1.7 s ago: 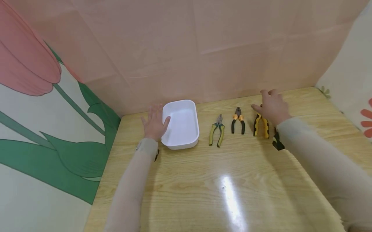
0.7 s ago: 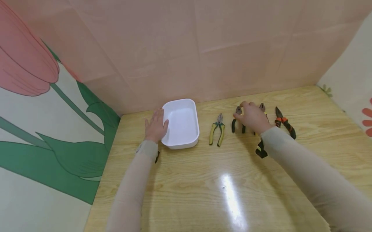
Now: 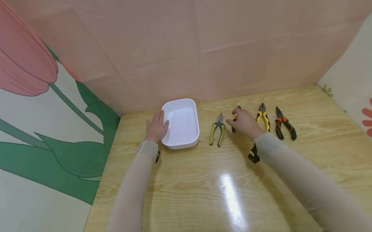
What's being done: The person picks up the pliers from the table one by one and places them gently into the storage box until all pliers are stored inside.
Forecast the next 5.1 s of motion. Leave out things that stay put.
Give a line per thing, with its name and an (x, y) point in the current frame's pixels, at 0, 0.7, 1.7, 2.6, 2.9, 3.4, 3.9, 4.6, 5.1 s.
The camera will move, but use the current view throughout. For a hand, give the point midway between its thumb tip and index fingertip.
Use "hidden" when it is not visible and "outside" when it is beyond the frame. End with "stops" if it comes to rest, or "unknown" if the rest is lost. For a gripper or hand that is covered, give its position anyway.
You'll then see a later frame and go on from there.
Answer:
right hand: (237, 117) (229, 123) (228, 134) (229, 135) (228, 135) (227, 136) (227, 135) (226, 134) (225, 131)

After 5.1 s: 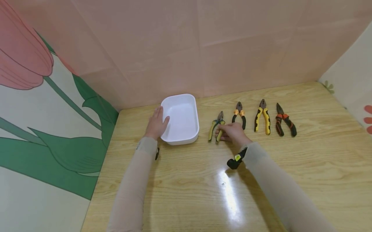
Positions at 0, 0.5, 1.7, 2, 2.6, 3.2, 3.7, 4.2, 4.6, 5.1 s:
green-handled pliers: (218, 125) (218, 125) (217, 124) (217, 123) (215, 116) (210, 112) (206, 109) (198, 108) (192, 108) (187, 111)
right hand: (225, 127) (225, 127) (225, 126) (225, 124) (223, 119) (218, 115) (214, 111) (207, 110) (200, 111) (195, 113)

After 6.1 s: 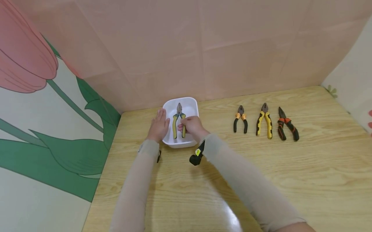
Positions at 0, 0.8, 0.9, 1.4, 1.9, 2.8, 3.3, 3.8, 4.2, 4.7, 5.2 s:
green-handled pliers: (179, 119) (176, 124) (176, 125) (175, 126) (176, 128) stops
right hand: (188, 121) (184, 126) (184, 127) (184, 128) (183, 130) stops

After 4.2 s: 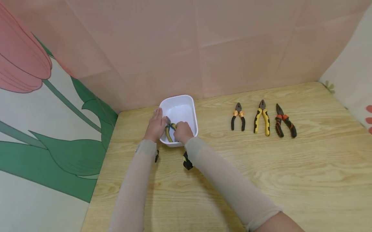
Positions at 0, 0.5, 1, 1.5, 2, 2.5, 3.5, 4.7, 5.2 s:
right hand: (183, 131) (182, 132) (182, 131) (181, 129) (180, 124) (180, 124) (185, 123) (196, 117) (203, 114)

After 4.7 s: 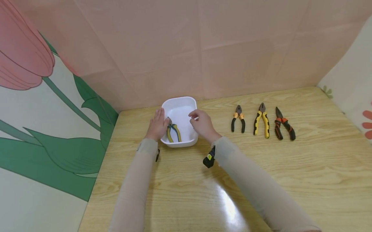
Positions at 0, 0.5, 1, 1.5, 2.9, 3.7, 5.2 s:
right hand: (197, 118) (204, 115) (215, 111) (223, 108) (240, 111) (244, 118) (247, 122)

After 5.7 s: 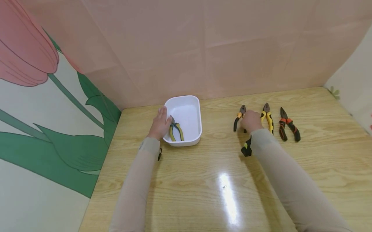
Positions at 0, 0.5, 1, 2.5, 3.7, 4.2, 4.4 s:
right hand: (251, 123) (251, 123) (251, 123) (248, 118) stops

